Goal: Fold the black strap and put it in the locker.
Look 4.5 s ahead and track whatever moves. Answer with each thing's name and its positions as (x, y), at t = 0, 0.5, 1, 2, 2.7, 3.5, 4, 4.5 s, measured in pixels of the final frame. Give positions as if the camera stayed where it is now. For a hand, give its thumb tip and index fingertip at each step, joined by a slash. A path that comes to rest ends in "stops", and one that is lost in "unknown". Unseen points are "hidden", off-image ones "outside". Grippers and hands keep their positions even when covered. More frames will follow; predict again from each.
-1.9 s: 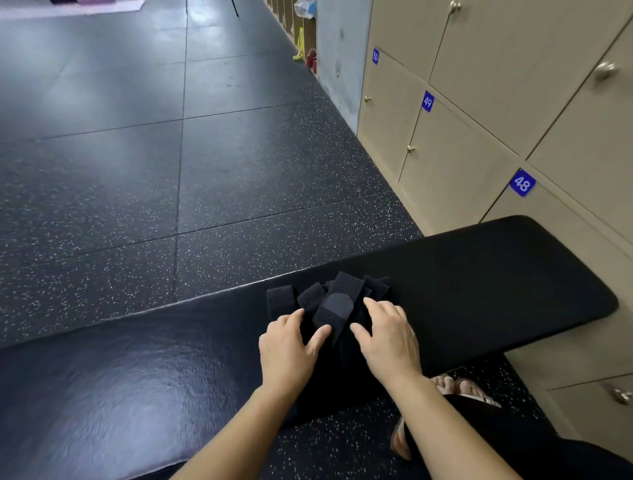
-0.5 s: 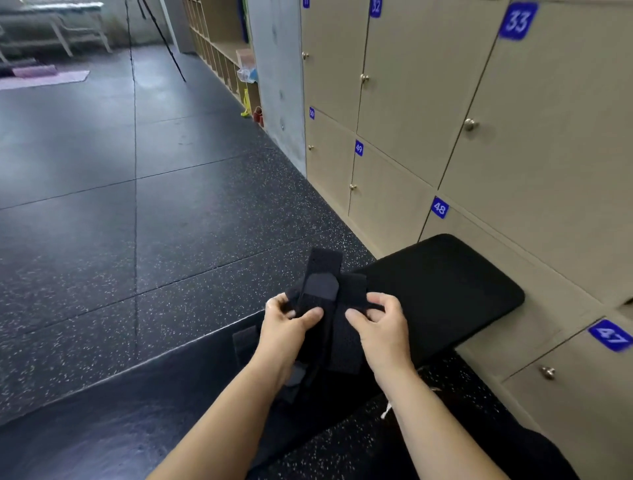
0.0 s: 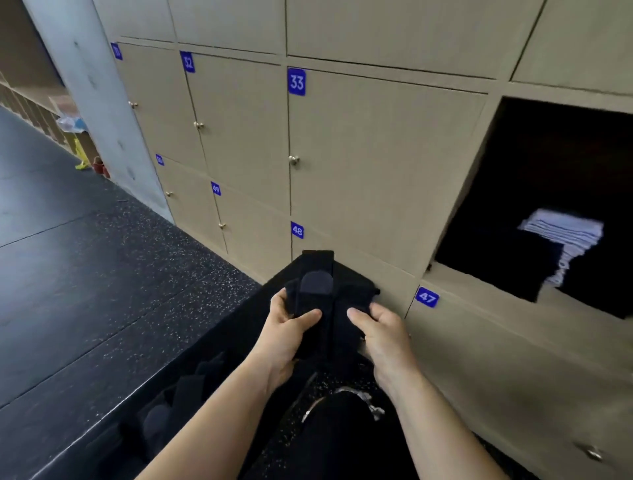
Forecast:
black folded strap: (353, 319) (530, 343) outside (603, 311) (626, 306) stops
black folded strap: (315, 302) (477, 308) (521, 292) (511, 290) (520, 292) (545, 319) (545, 323) (626, 300)
black folded strap: (294, 312) (454, 317) (538, 319) (521, 313) (533, 315) (505, 302) (513, 309) (507, 299)
left hand: (321, 312)/(305, 286) (475, 292)/(463, 284) (521, 283)/(511, 274) (507, 285)/(504, 276) (515, 285)/(510, 273) (494, 294)/(507, 302) (513, 286)/(518, 290) (501, 270)/(505, 277)
right hand: (344, 305)/(349, 297) (518, 316)/(515, 329) (623, 317)/(617, 323) (576, 322)/(581, 303) (568, 289)/(557, 292) (559, 301)/(553, 319) (551, 309)/(542, 308) outside

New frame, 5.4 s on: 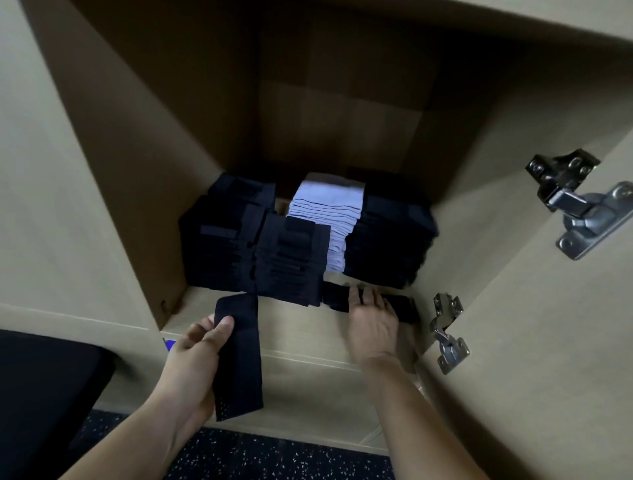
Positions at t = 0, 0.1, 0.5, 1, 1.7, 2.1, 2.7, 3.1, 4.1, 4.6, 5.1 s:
black folded strap: (238, 355) (240, 355) (239, 349) (228, 381) (223, 457) (254, 422) (384, 255) (363, 295) (370, 310) stops
left hand: (235, 317)/(243, 315) (235, 316)/(243, 316) (234, 308)/(240, 305) (224, 339)/(233, 328) (208, 337)/(223, 336) (235, 326)/(242, 330) (268, 313)/(252, 285) (267, 330)/(256, 297) (86, 412)/(70, 333) unknown
right hand: (362, 316)/(357, 312) (354, 319)/(356, 316) (350, 320)/(360, 304) (237, 351)/(233, 385) (225, 409)/(200, 415) (254, 389)/(237, 402) (391, 267)/(384, 242) (372, 317)/(360, 308) (297, 343)/(302, 294) unknown

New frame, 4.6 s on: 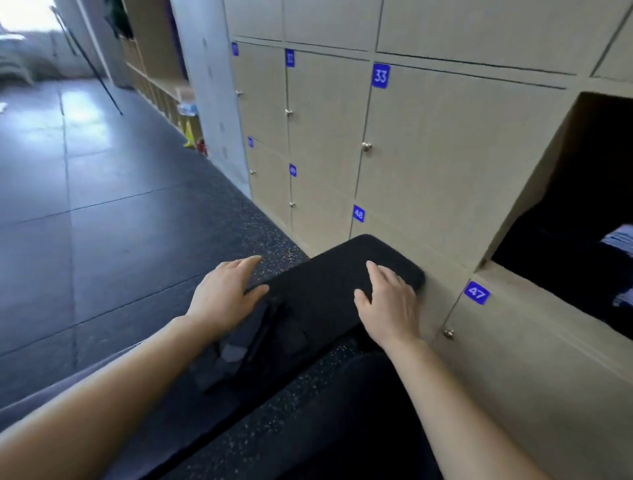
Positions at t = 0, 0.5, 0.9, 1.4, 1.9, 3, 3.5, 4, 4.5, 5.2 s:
black folded strap: hidden (269, 319) (269, 319) (269, 319) (276, 321) (434, 276) (534, 301) outside outside outside
black folded strap: hidden hidden hidden hidden hidden (406, 268) (498, 296) (541, 292) (541, 301) (543, 302)
black folded strap: (247, 335) (247, 335) (247, 335) (247, 335) (245, 327) (380, 265) (463, 280) (505, 283) (504, 293) (509, 294)
left hand: (266, 284)/(258, 253) (190, 344)/(179, 322) (241, 334)/(224, 326) (257, 333)/(238, 322) (251, 325)/(241, 327) (406, 257)/(406, 255) (515, 275)/(506, 279) (549, 268)/(540, 269) (550, 276)/(539, 277) (548, 279)/(546, 281)
right hand: (359, 287)/(370, 257) (276, 321)/(286, 297) (274, 322)/(287, 304) (273, 323)/(288, 304) (273, 324)/(285, 309) (435, 261)/(430, 253) (535, 288)/(531, 275) outside outside outside

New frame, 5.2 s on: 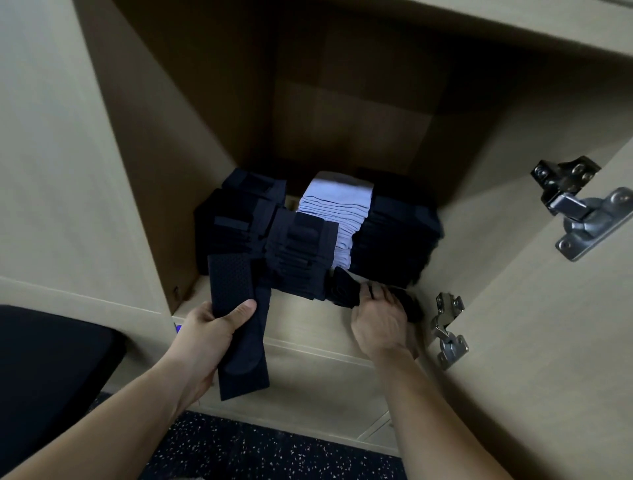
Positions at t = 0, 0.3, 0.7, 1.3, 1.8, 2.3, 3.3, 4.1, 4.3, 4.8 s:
black folded strap: (374, 294) (372, 294) (371, 294) (381, 310) (381, 310) (381, 310) hidden hidden hidden hidden
black folded strap: (257, 341) (258, 341) (239, 347) outside (313, 462) (389, 263) (380, 294) (380, 303) stops
black folded strap: (236, 319) (238, 318) (221, 320) (168, 440) (176, 435) (268, 342) (262, 341) (255, 337) (253, 364) outside
left hand: (254, 302)/(254, 303) (255, 300)/(256, 301) (242, 300)/(241, 300) (195, 381)/(204, 366) (170, 364)/(194, 365) (258, 305)/(267, 310) (257, 311)/(266, 318) (251, 303)/(256, 310) (255, 322)/(263, 328) (258, 391)/(266, 367)
right hand: (361, 311)/(365, 306) (342, 297)/(359, 267) (347, 290)/(359, 280) (207, 393)/(184, 389) (313, 374)/(294, 371) (414, 270)/(403, 240) (343, 301)/(350, 287) (349, 301)/(354, 280) (318, 333)/(319, 318) (259, 402)/(234, 400)

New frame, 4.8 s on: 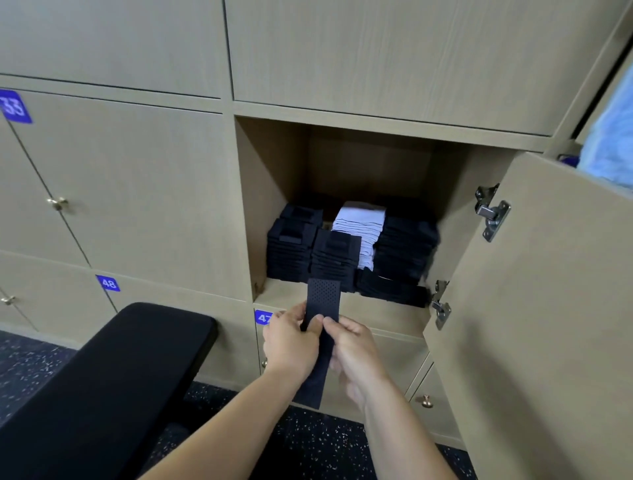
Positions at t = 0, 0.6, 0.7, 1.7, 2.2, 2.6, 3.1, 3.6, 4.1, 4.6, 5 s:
black folded strap: (318, 341) (392, 255) (394, 255) (392, 282) (393, 289) hidden hidden hidden hidden hidden hidden
left hand: (322, 311)/(323, 308) (331, 287)/(319, 276) (330, 286)/(318, 275) (321, 298)/(312, 285) (253, 309)/(242, 293) outside outside outside outside outside outside
right hand: (321, 322)/(310, 318) (398, 259)/(391, 255) (402, 255)/(401, 243) (386, 306)/(391, 299) (328, 293)/(332, 265) (123, 416)/(134, 367) outside outside outside outside outside

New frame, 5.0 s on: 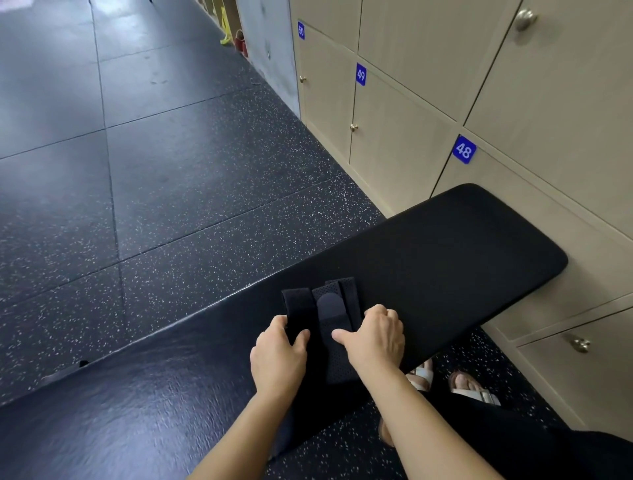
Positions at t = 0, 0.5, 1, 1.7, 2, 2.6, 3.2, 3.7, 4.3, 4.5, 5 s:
black folded strap: (301, 322) (290, 316) (409, 323) hidden hidden outside outside outside outside outside outside
bunch of black straps with grey tab: (338, 329) (348, 324) (447, 322) outside outside outside outside outside outside outside outside
left hand: (304, 328)/(290, 322) (295, 324)/(286, 331) (403, 283)/(438, 303) outside outside outside outside outside outside outside outside
right hand: (336, 326)/(369, 310) (349, 319)/(370, 298) (435, 313)/(456, 285) outside outside outside outside outside outside outside outside

